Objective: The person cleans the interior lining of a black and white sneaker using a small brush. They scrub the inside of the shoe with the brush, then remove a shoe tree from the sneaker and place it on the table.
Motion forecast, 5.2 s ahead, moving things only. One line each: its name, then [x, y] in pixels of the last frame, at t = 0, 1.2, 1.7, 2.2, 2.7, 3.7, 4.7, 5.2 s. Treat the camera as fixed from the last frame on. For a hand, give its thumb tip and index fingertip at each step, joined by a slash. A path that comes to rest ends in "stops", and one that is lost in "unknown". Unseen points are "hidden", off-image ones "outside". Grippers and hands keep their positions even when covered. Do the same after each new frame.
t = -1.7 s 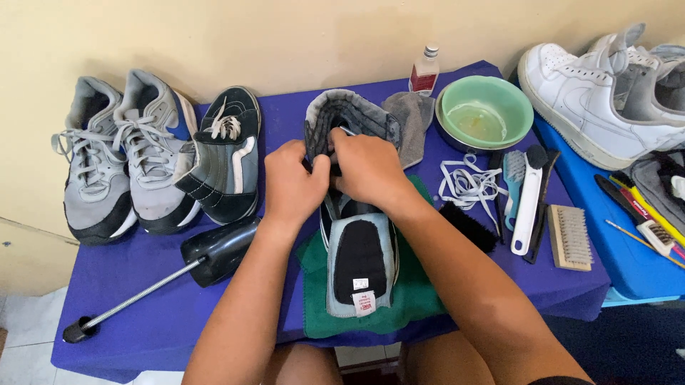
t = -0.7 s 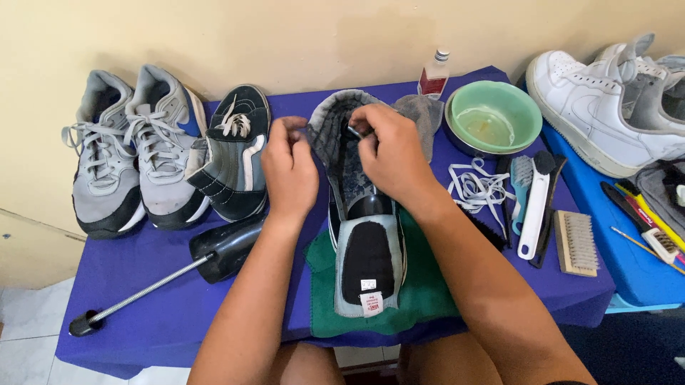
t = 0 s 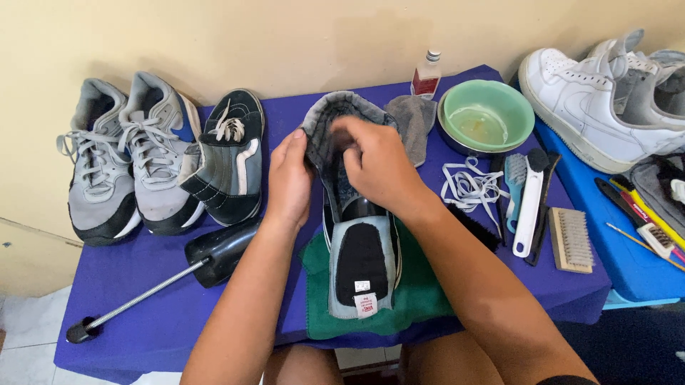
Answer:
left hand: [301, 130]/[317, 125] [228, 130]/[293, 98] [304, 132]/[307, 128] [316, 138]/[316, 118] [311, 139]/[308, 116] [316, 137]/[292, 108] [324, 142]/[328, 127] [314, 142]/[316, 128]
right hand: [354, 146]/[327, 125] [366, 106]/[344, 102] [350, 130]/[342, 126] [420, 215]/[404, 202] [416, 206]/[413, 198] [424, 195]/[390, 184] [542, 180]/[545, 171] [519, 193]/[524, 180]

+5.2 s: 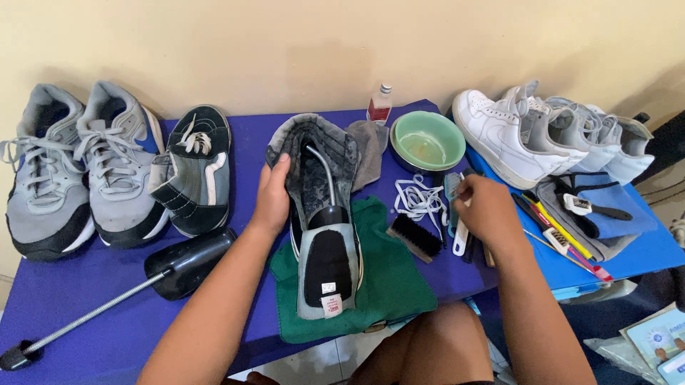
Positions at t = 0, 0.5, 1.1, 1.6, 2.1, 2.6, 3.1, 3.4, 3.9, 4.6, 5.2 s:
red toothbrush: [569, 245] [569, 245] [569, 245] [569, 245] [569, 245] [569, 245] [569, 245] [569, 245] [569, 245] [617, 216] [327, 161]
thin black brush: [441, 214] hidden hidden hidden [479, 162] [497, 162] [442, 195] [436, 192] [438, 207] stops
left hand: [283, 158]/[284, 146] [277, 159]/[284, 152] [277, 158]/[284, 148] [284, 159]/[279, 143] [280, 159]/[282, 145] [283, 154]/[285, 144] [293, 159]/[292, 140] [296, 158]/[293, 140] [293, 159]/[298, 143] [297, 158]/[297, 140] [279, 157]/[291, 151]
right hand: [457, 204]/[460, 194] [441, 212]/[445, 199] [443, 203]/[450, 193] [447, 198]/[447, 197] [467, 184]/[464, 173] [496, 167]/[499, 159] [446, 213]/[442, 195] [448, 206]/[449, 194] [591, 265]/[593, 260] [674, 188]/[637, 181] [335, 175]/[327, 161]

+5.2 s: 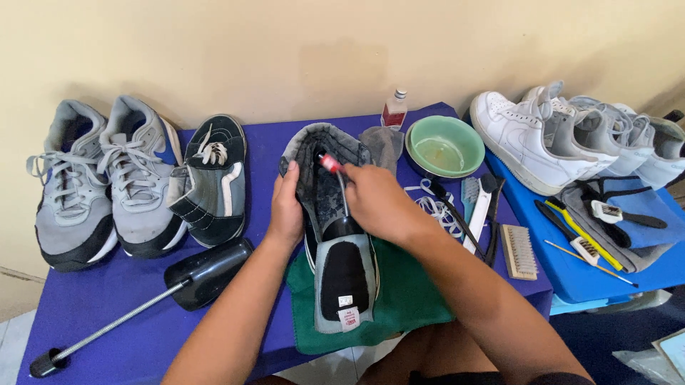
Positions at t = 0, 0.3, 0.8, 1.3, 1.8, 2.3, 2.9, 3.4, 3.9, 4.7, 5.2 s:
red toothbrush: [340, 172] [327, 167] [324, 174] [332, 179] [337, 198] [349, 210] [342, 186] [345, 166] [337, 178] [369, 175] [346, 193]
left hand: [292, 167]/[304, 161] [286, 157]/[308, 157] [283, 161]/[310, 154] [280, 159]/[306, 149] [278, 159]/[302, 149] [275, 158]/[303, 149] [275, 159]/[302, 163] [277, 160]/[304, 162] [282, 159]/[308, 158] stops
right hand: [348, 185]/[340, 171] [332, 175]/[326, 168] [325, 170]/[317, 173] [327, 174]/[317, 187] [332, 193]/[326, 203] [339, 201]/[343, 216] [323, 175]/[325, 179] [332, 148]/[326, 145] [317, 162]/[309, 157] [359, 156]/[332, 151] [329, 171]/[315, 170]

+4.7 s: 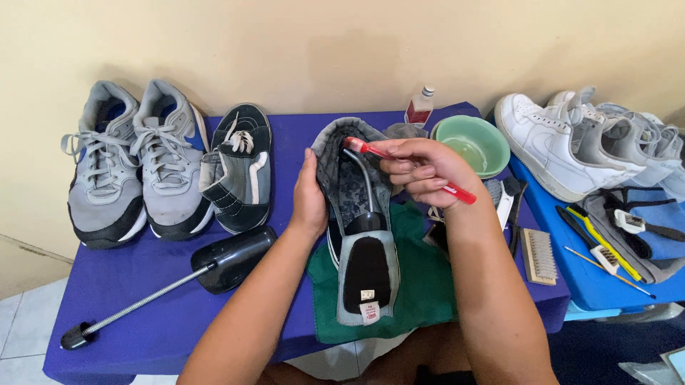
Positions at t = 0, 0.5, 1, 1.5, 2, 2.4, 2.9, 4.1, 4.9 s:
black shoe tree with metal spring: [369, 197] [369, 197] [369, 197] [369, 197] [369, 197] [369, 197] [369, 197] [362, 160] [368, 159]
red toothbrush: [410, 171] [387, 188] [380, 201] [389, 194] [392, 191] [453, 188] [503, 212] [542, 228] [542, 228]
left hand: [311, 150]/[329, 145] [313, 148]/[343, 143] [306, 148]/[333, 142] [312, 148]/[339, 142] [315, 148]/[344, 143] [311, 146]/[332, 141] [326, 149]/[332, 141] [334, 159]/[327, 138] [332, 161]/[327, 139]
right hand: [393, 151]/[365, 145] [360, 165]/[345, 163] [349, 187]/[336, 178] [357, 174]/[349, 157] [357, 168]/[351, 158] [417, 172]/[410, 150] [502, 216]/[493, 211] [357, 171]/[353, 153] [359, 169]/[359, 141]

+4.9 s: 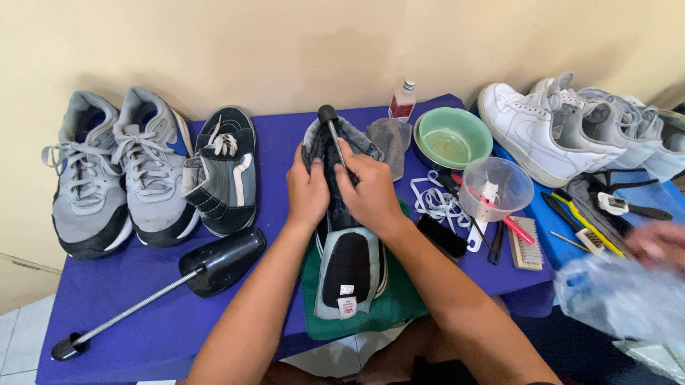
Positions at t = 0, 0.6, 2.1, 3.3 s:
black and grey unlaced high-top sneaker: [345, 219] [344, 215] [346, 215] [328, 217]
black shoe tree with metal spring: [340, 156] [346, 173] [432, 108] [373, 194]
left hand: [314, 159]/[309, 138] [312, 164]/[317, 137] [310, 158]/[310, 137] [277, 151]/[285, 146]
right hand: [340, 166]/[338, 138] [332, 155]/[337, 138] [447, 66]/[443, 71] [454, 179]/[482, 133]

